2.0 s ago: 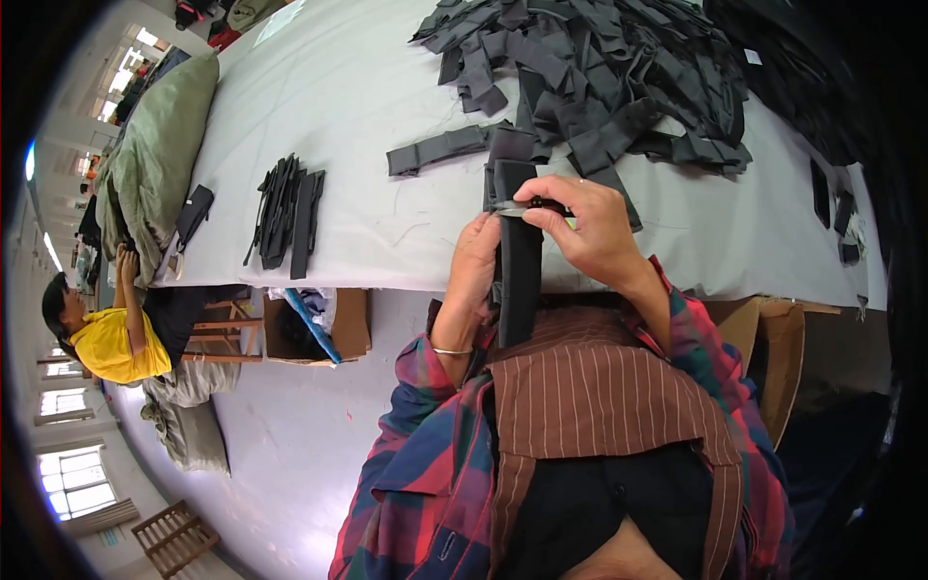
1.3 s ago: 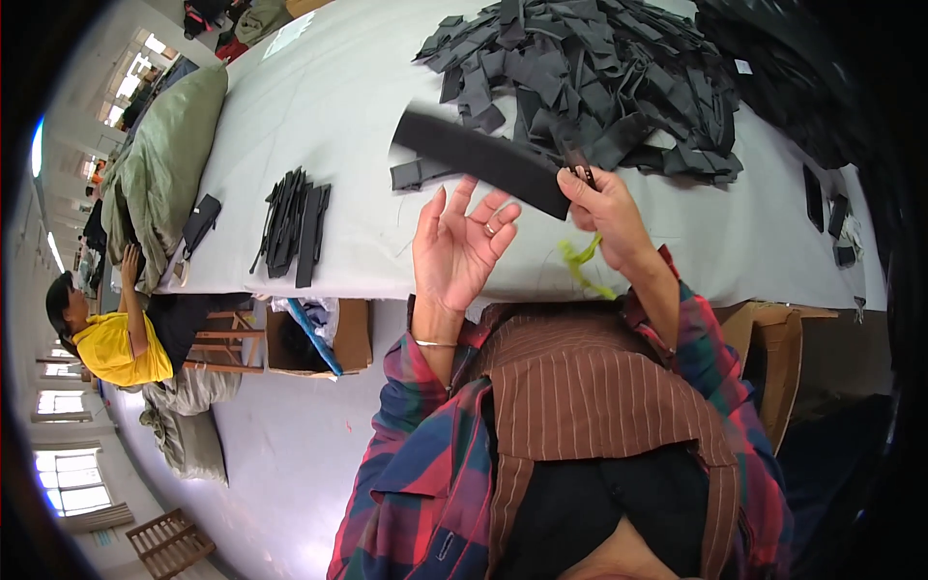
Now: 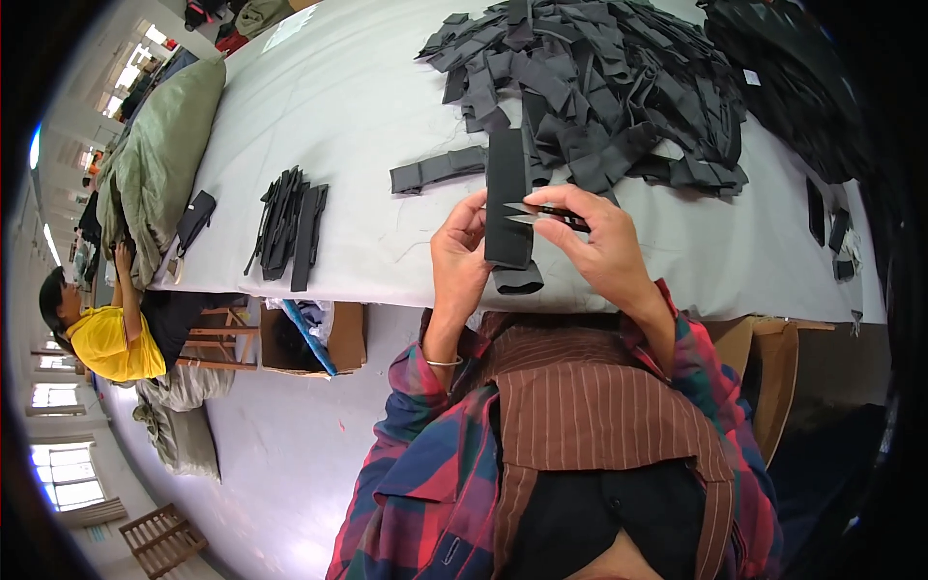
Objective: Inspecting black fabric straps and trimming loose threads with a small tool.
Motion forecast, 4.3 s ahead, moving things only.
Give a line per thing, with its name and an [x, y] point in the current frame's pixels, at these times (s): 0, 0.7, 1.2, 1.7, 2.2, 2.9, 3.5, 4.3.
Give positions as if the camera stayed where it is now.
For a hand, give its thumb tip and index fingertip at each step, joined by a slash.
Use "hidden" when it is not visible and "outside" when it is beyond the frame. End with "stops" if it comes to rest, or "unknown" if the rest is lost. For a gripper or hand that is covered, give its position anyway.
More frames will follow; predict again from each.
black fabric strap: [508, 210] [512, 229] [536, 224] [543, 220] [518, 223] [526, 228] [527, 227] [507, 205]
thread snips with green ribbon: [548, 215] [547, 233] [582, 195] [613, 153] [587, 202] [579, 229] [557, 218] [587, 209]
left hand: [510, 224]/[498, 188] [523, 244]/[502, 202] [532, 253]/[517, 225] [516, 274]/[514, 246] [512, 237]/[511, 231] [519, 236]/[521, 229] [530, 246]/[528, 234] [509, 226]/[508, 216]
right hand: [536, 223]/[537, 201] [536, 242]/[539, 223] [563, 199]/[568, 200] [586, 159]/[583, 168] [572, 213]/[573, 188] [566, 236]/[569, 228] [553, 224]/[563, 215] [570, 221]/[577, 199]

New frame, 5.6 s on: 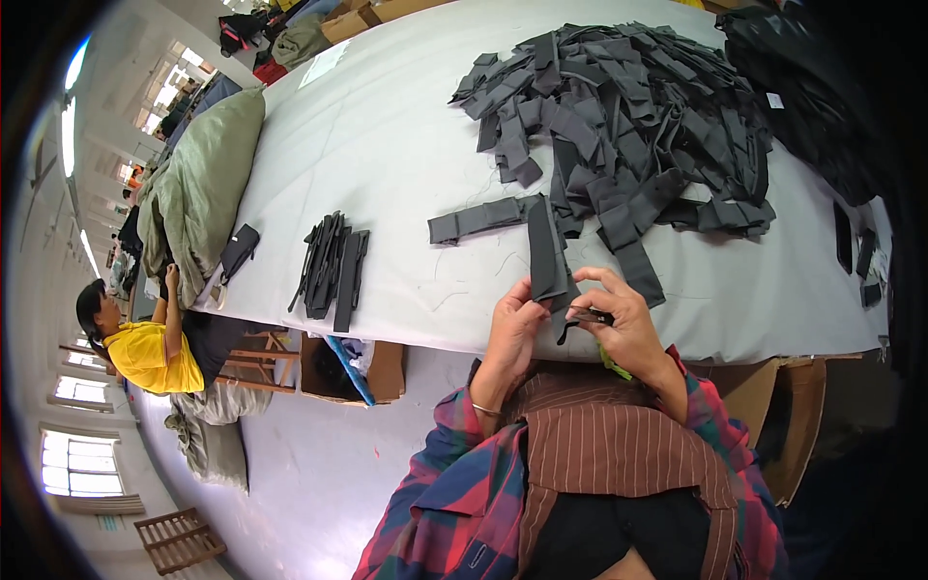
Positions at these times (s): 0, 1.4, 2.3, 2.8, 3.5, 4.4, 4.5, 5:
black fabric strap: [548, 264] [448, 261] [497, 278] [456, 268] [481, 284] [555, 322] stops
thread snips with green ribbon: [589, 316] [567, 270] [579, 299] [574, 284] [556, 307] [603, 255] [611, 247] [609, 255]
left hand: [543, 300]/[549, 276] [472, 278]/[469, 263] [530, 325]/[531, 290] [484, 277]/[484, 270] [492, 289]/[500, 289] [551, 267]/[566, 258] stops
right hand: [580, 321]/[577, 312] [556, 281]/[527, 252] [554, 314]/[545, 283] [564, 300]/[553, 269] [548, 320]/[545, 306] [587, 259]/[581, 248] [599, 248]/[596, 230] [596, 261]/[596, 244]

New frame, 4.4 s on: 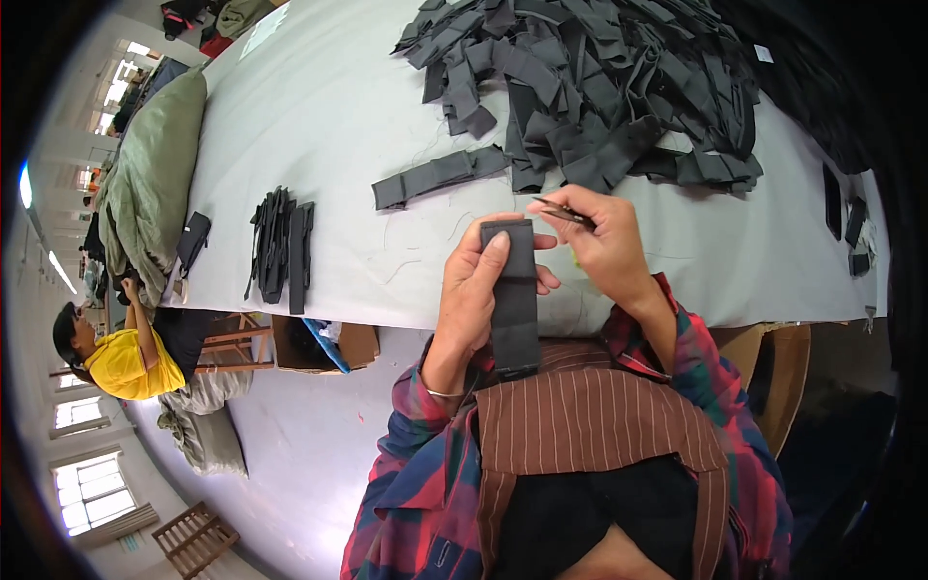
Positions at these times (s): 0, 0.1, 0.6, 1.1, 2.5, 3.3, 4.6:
thread snips with green ribbon: [567, 215] [576, 206] [574, 214] [536, 241] [551, 231] [537, 238] [522, 220]
left hand: [504, 233]/[523, 219] [502, 226]/[523, 222] [511, 223]/[522, 218] [525, 251]/[526, 230] [503, 243]/[501, 246] [501, 245]/[500, 244] [479, 233]/[497, 232]
right hand: [548, 220]/[541, 207] [562, 207]/[557, 187] [559, 221]/[559, 202] [541, 237]/[539, 228] [554, 237]/[553, 226] [541, 244]/[538, 231] [505, 230]/[509, 225]

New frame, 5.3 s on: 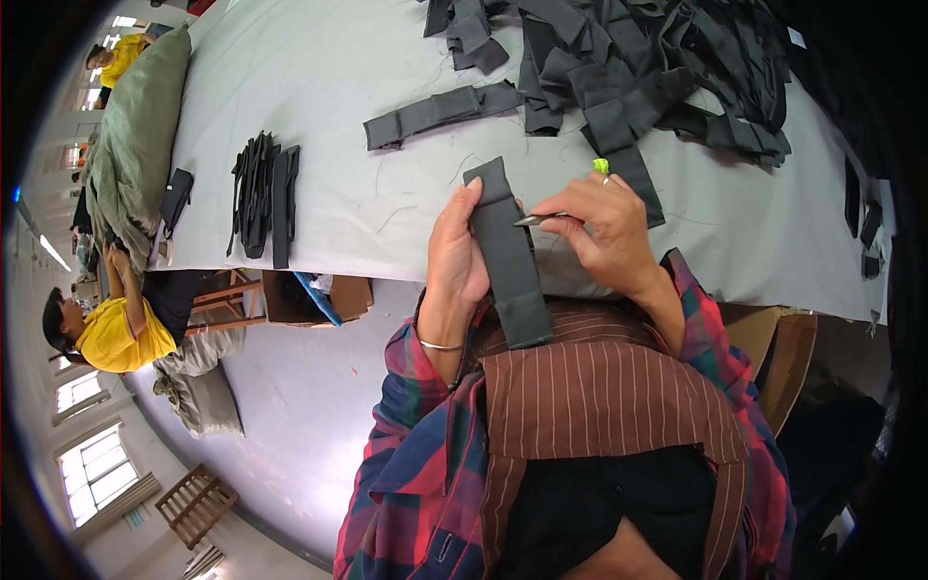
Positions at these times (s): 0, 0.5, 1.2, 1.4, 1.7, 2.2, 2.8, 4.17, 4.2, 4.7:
black fabric strap: [510, 255] [529, 253] [535, 241] [525, 244] [523, 246] [516, 272] [516, 270] [532, 270] [529, 278] [498, 188]
thread snips with green ribbon: [548, 219] [567, 179] [572, 163] [563, 157] [569, 164] [540, 261] [541, 213] [546, 189] [546, 185] [645, 175]
left hand: [469, 183]/[490, 183] [493, 207]/[540, 201] [509, 200]/[535, 183] [499, 181]/[529, 171] [489, 175]/[517, 171] [479, 185]/[496, 196] [480, 176]/[493, 193] [542, 241]/[515, 184] [539, 251]/[516, 189] [468, 209]/[441, 164]
right hand: [546, 226]/[546, 211] [534, 192]/[532, 176] [549, 169]/[544, 169] [540, 165]/[538, 173] [547, 169]/[547, 154] [532, 286]/[526, 245] [541, 227]/[537, 193] [537, 218]/[509, 174] [540, 217]/[508, 180] [586, 215]/[576, 192]

